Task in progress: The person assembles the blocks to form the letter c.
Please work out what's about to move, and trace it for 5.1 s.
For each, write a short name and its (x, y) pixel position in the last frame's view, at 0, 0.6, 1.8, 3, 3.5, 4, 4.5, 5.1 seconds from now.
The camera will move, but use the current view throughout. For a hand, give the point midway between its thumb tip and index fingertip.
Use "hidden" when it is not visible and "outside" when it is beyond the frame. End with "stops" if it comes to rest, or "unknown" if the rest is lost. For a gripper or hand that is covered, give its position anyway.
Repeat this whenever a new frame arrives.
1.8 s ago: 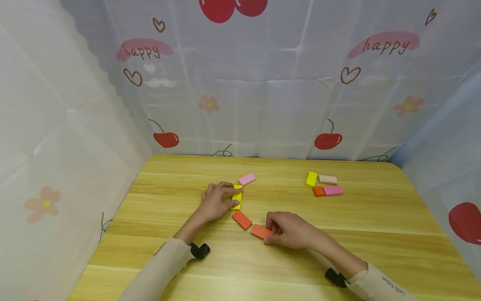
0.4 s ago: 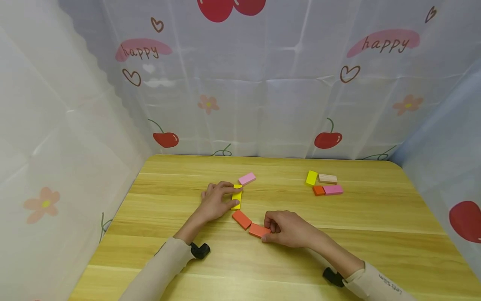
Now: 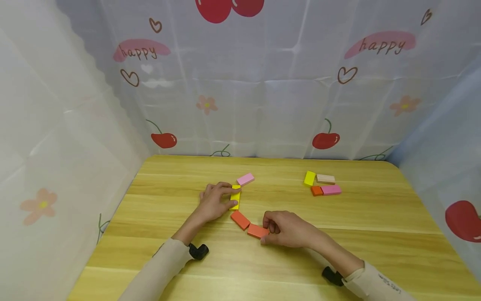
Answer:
yellow rectangular block: (310, 178) (310, 178) (310, 178) (302, 174) (296, 173) (292, 173) (289, 173) (283, 174)
right hand: (266, 236) (284, 222) (312, 176) (306, 175) (301, 174) (296, 174) (293, 173) (286, 173)

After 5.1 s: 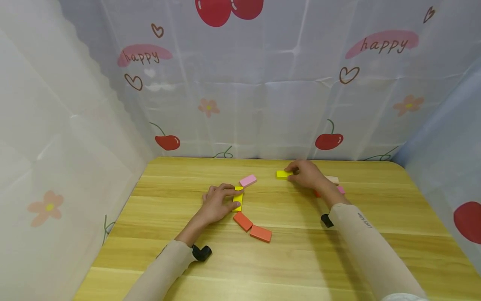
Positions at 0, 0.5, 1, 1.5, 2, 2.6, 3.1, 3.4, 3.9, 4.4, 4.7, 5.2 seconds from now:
yellow rectangular block: (285, 175) (280, 175) (274, 175) (268, 176) (265, 176) stops
right hand: (288, 174) (284, 174) (278, 175) (273, 176) (270, 175) (268, 175) (266, 174) (267, 174) (267, 175) (279, 169) (299, 168) (333, 175)

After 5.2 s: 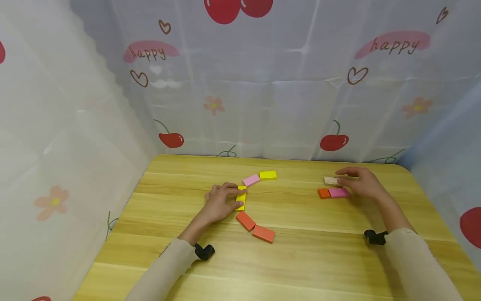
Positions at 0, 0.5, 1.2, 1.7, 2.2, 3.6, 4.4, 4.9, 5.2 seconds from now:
beige wooden block: (333, 181) (333, 182) (330, 180) (327, 180) (324, 179) (309, 178) (299, 177) (293, 177) (290, 177)
right hand: (338, 177) (337, 180) (334, 179) (330, 178) (326, 178) (312, 178) (302, 177) (297, 177) (293, 177)

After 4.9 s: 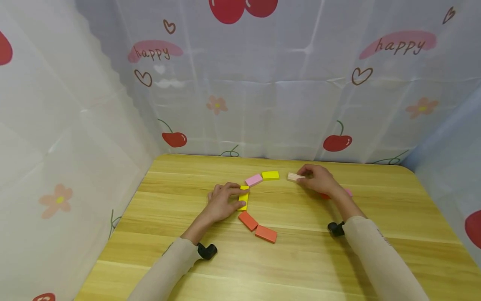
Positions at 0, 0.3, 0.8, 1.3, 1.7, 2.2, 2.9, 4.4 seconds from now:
right hand: (300, 178) (296, 177) (294, 177) (292, 177) (292, 176) (295, 177) (339, 187) (349, 205)

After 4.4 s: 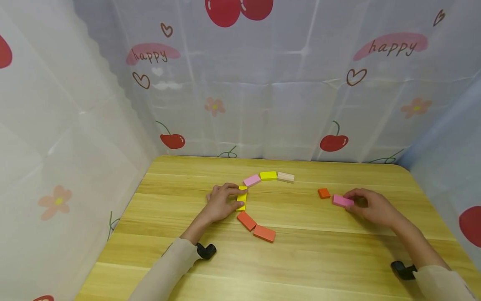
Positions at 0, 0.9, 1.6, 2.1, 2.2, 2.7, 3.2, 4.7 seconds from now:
bright pink rectangular block: (343, 201) (336, 213) (327, 217) (320, 222) (318, 222) (309, 228) (300, 231) (287, 237)
right hand: (346, 203) (339, 214) (329, 219) (322, 223) (321, 224) (311, 230) (302, 233) (290, 238)

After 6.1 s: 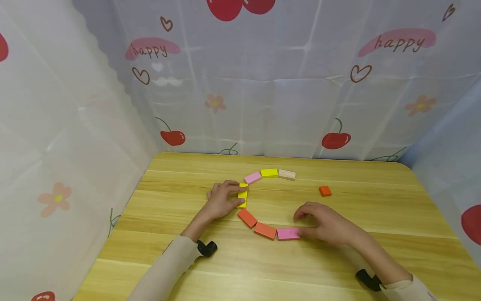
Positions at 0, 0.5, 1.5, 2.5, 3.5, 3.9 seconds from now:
small orange square block: (325, 191) (325, 191) (323, 193) (322, 204) (314, 219) (311, 222)
right hand: (298, 225) (325, 194) (325, 194) (323, 206) (316, 219) (313, 221)

